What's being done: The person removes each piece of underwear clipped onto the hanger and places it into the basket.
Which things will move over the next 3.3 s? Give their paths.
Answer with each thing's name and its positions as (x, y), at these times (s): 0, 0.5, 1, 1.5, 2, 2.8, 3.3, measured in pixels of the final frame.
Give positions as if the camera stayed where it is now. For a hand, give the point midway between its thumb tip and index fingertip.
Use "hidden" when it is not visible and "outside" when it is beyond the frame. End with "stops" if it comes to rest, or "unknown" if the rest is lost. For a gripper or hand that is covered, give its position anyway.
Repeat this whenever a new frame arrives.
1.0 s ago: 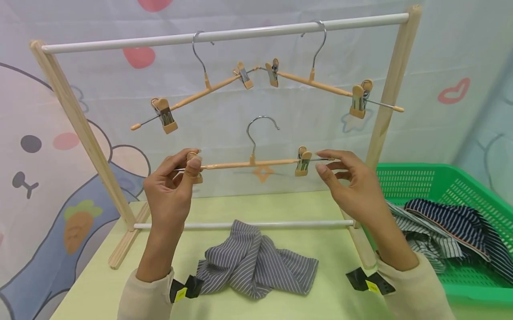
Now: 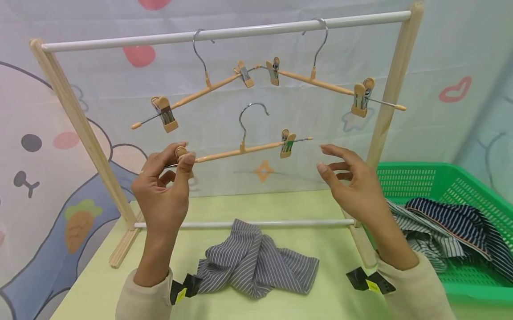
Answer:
wooden clip hanger: (242, 150) (239, 148) (230, 140) (227, 124) (229, 109) (222, 84) (232, 82)
left hand: (202, 151) (203, 151) (195, 148) (191, 134) (196, 118) (190, 89) (203, 79)

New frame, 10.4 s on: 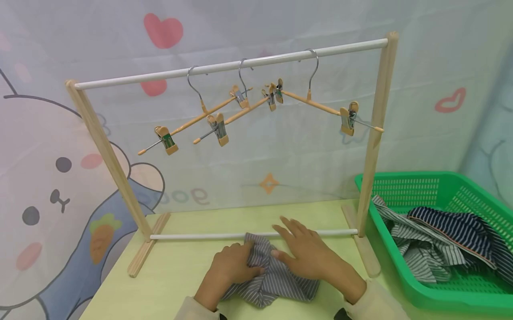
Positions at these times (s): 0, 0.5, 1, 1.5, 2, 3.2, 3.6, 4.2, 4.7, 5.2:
gray striped underwear: (267, 275) (267, 276) (266, 276) (264, 264) (267, 257) (268, 243) (284, 236) (323, 217) (340, 207) (355, 201)
left hand: (265, 248) (263, 255) (264, 254) (269, 240) (271, 234) (278, 227) (281, 228) (277, 227) stops
right hand: (278, 232) (277, 234) (275, 238) (271, 241) (270, 237) (285, 229) (297, 215) (327, 191) (348, 182) (364, 177)

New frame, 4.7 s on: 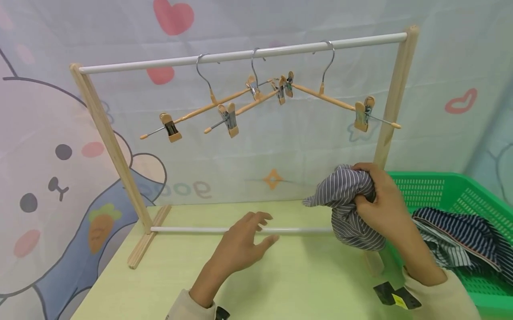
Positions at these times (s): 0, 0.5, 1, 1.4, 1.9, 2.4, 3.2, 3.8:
gray striped underwear: (350, 204) (365, 199) (377, 196) (391, 194) (411, 190) (436, 194) (450, 204) (444, 218)
right hand: (356, 180) (373, 175) (385, 171) (401, 167) (426, 162) (451, 163) (463, 177) (455, 190)

